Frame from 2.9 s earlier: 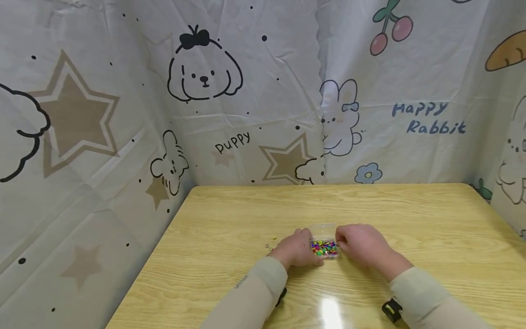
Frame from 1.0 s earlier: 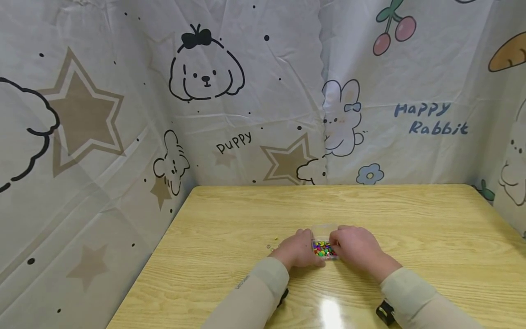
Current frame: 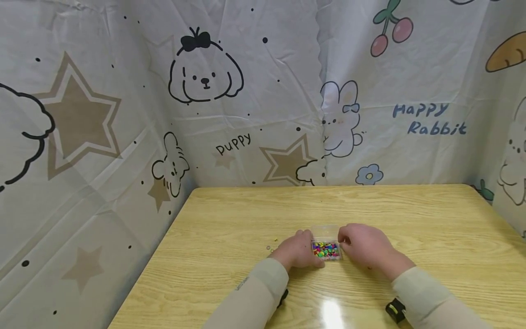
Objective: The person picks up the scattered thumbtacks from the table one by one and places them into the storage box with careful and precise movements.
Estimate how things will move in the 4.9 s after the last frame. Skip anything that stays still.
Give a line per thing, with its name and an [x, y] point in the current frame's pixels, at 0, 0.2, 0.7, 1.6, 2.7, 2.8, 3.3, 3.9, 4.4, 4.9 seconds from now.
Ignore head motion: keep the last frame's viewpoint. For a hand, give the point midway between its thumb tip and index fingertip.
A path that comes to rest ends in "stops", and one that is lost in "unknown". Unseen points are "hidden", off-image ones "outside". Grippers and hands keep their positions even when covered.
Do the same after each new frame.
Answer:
gold thumbtack: hidden hidden hidden [356, 250] [354, 250] [354, 250] [347, 249] [341, 249] hidden hidden

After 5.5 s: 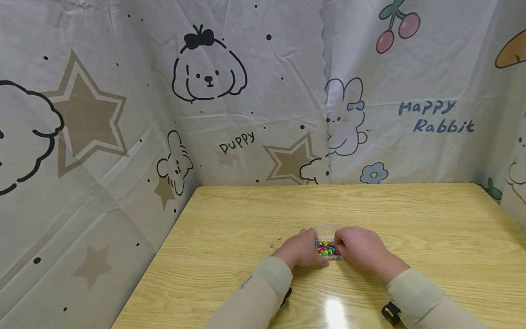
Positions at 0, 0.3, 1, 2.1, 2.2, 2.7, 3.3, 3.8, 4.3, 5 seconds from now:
right hand: [330, 244] [330, 243] [330, 245] [330, 244] [331, 243] [340, 237] [349, 236] [352, 239] [356, 240] [355, 242]

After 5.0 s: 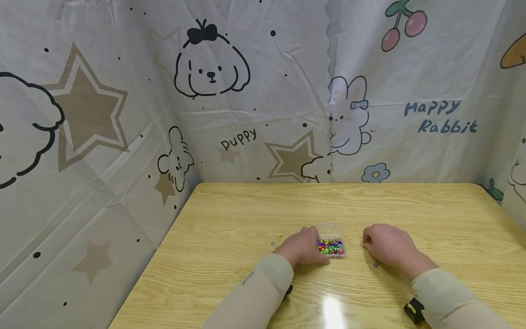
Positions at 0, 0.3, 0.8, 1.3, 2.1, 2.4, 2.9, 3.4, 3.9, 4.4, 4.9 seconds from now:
pale thumbtack: hidden [363, 244] [361, 244] [357, 244] [349, 244] hidden hidden hidden hidden hidden hidden
right hand: [357, 241] [356, 241] [355, 241] [352, 239] [343, 239] [339, 240] [334, 242] stops

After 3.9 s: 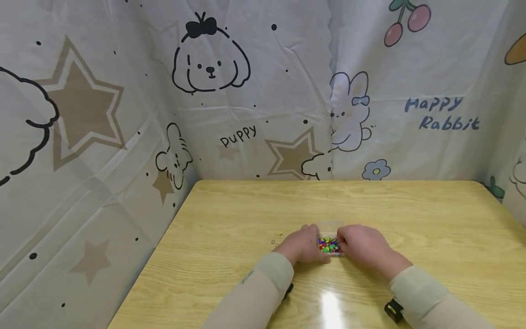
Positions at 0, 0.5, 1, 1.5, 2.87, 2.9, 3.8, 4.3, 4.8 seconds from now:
right hand: [334, 241] [334, 242] [333, 242] [334, 239] [371, 237] [370, 237] [365, 239] [364, 237] [358, 236]

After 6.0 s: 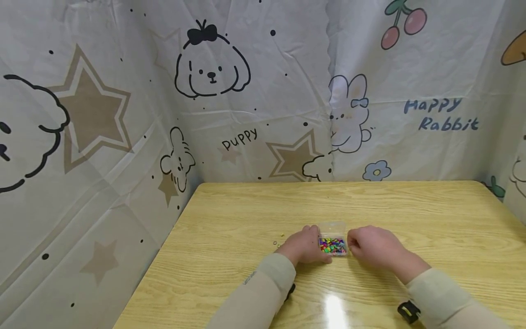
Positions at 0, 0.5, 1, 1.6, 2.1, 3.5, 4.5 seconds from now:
right hand: [344, 244] [338, 246] [336, 246] [334, 245] [338, 243] [365, 246] [360, 245]

